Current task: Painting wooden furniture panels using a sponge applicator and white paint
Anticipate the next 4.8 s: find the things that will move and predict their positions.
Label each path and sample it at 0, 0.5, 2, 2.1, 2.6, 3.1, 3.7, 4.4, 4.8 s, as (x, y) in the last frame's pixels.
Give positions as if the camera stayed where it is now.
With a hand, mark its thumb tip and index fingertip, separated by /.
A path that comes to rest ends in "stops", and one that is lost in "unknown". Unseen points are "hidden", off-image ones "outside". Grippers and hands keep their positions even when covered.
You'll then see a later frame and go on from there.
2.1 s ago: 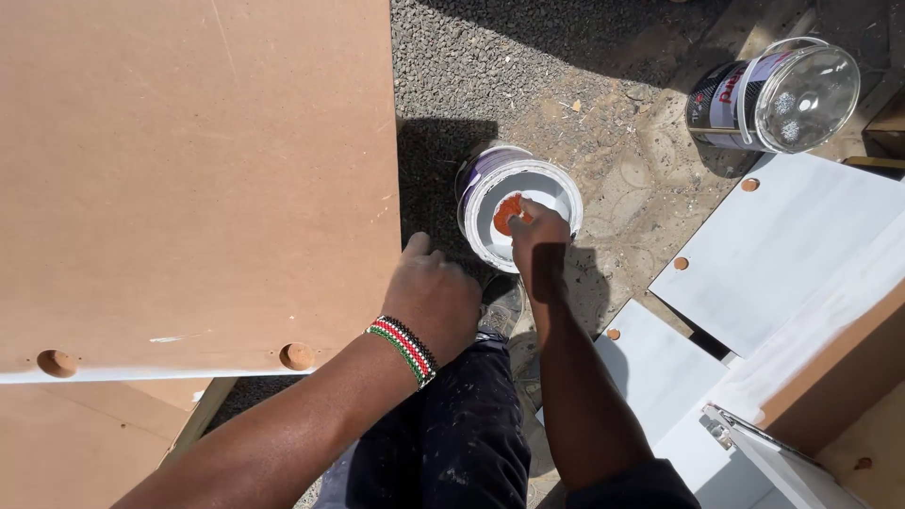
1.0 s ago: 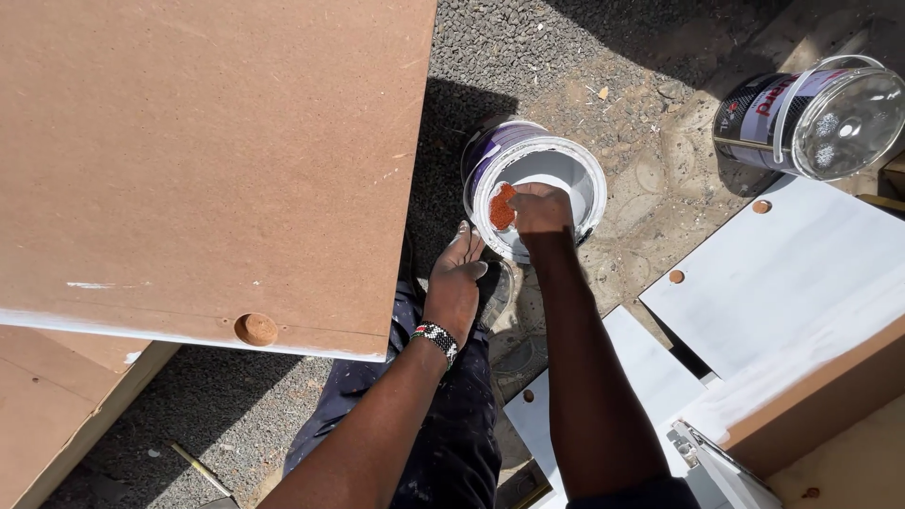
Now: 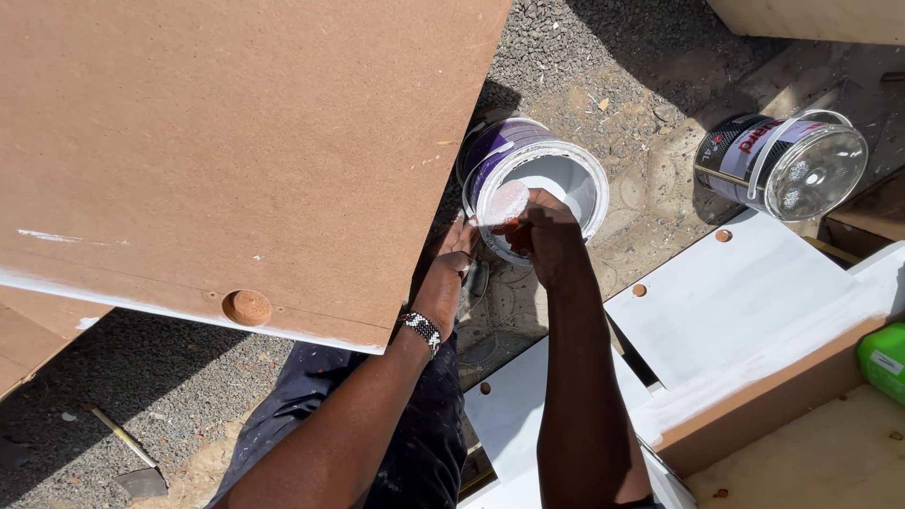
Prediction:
orange sponge paint applicator: (509, 211) (525, 218) (505, 266) (511, 241) (525, 183) (508, 225) (536, 128) (536, 129) (530, 154)
left hand: (464, 263)/(456, 214) (459, 269)/(454, 223) (493, 33)/(437, 89) (490, 36)/(435, 91) (492, 28)/(437, 84) (487, 23)/(435, 77) (493, 32)/(438, 89) (490, 20)/(439, 77) (485, 21)/(433, 76)
right hand: (520, 217)/(523, 208) (530, 222)/(534, 221) (515, 255)/(508, 239) (515, 239)/(512, 224) (534, 178)/(531, 163) (518, 217)/(517, 194) (540, 135)/(536, 113) (542, 130)/(527, 116) (531, 157)/(531, 139)

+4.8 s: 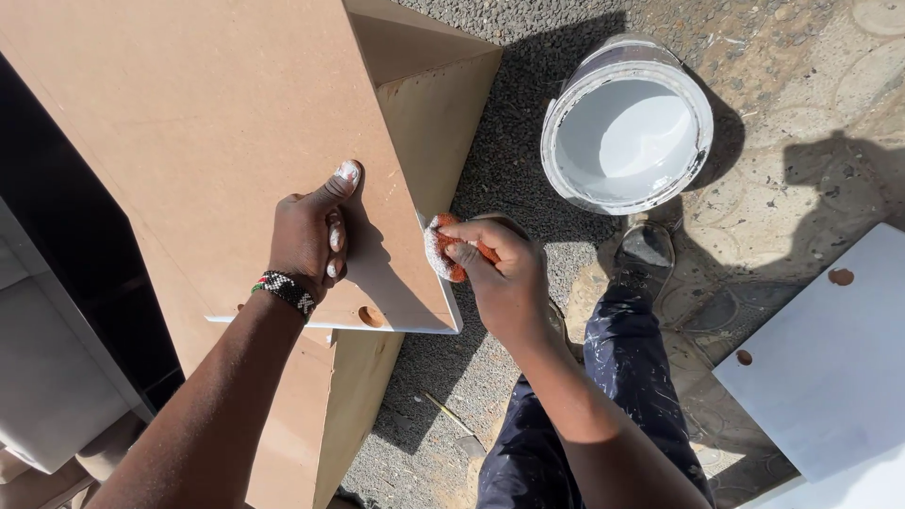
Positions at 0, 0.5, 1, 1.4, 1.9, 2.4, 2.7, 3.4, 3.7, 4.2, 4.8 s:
orange sponge paint applicator: (444, 249) (464, 319) (448, 208) (467, 330) (436, 208) (463, 206) (497, 352) (494, 320) (445, 192) (465, 271) (475, 306)
right hand: (449, 249)/(438, 237) (472, 305)/(471, 295) (456, 201)/(439, 177) (473, 303)/(453, 292) (439, 199)/(418, 200) (480, 209)/(465, 186) (496, 326)/(488, 319) (484, 299)/(496, 312) (450, 170)/(443, 173) (479, 255)/(475, 246) (483, 288)/(484, 275)

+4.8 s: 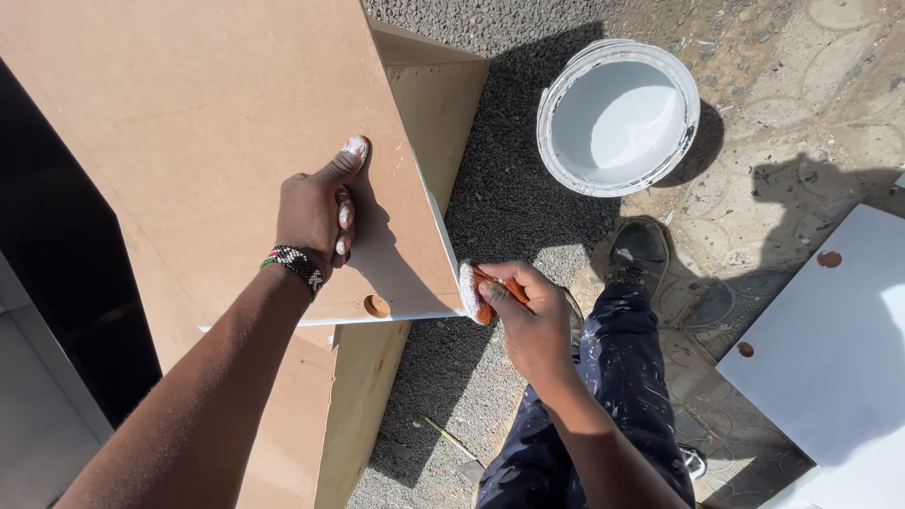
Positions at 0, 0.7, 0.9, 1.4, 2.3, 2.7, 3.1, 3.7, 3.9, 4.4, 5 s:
orange sponge paint applicator: (477, 293) (478, 275) (450, 195) (449, 163) (488, 326) (442, 161) (484, 241) (499, 279) (456, 199) (444, 195) (482, 314)
left hand: (363, 138)/(342, 214) (376, 126)/(351, 203) (369, 123)/(348, 207) (363, 124)/(344, 201) (372, 126)/(359, 201) (377, 140)/(352, 213) (376, 139)/(349, 212) (372, 142)/(349, 211) (372, 136)/(346, 208) (363, 143)/(338, 210) (375, 150)/(349, 221)
right hand: (486, 275)/(485, 262) (487, 278)/(483, 256) (459, 188)/(448, 174) (449, 159)/(428, 152) (502, 330)/(484, 317) (461, 154)/(458, 151) (492, 231)/(481, 213) (505, 271)/(489, 259) (466, 203)/(453, 192) (450, 175)/(441, 173) (491, 309)/(473, 301)

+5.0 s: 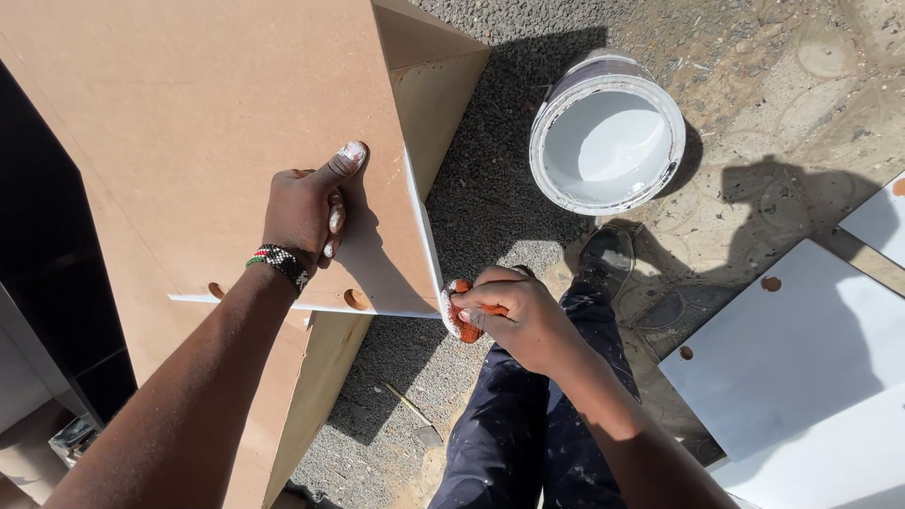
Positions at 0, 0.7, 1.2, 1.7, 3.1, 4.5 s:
orange sponge paint applicator: (461, 310) (581, 153) (586, 142) (580, 156) (558, 192) (482, 150)
left hand: (362, 139)/(332, 209) (527, 261)/(524, 330) (540, 263)/(525, 241) (546, 223)/(519, 180) (434, 118)/(395, 66) (408, 84)/(313, 52)
right hand: (470, 304)/(453, 295) (580, 161)/(596, 139) (592, 158)/(600, 139) (589, 154)/(593, 146) (593, 175)/(562, 163) (483, 128)/(488, 133)

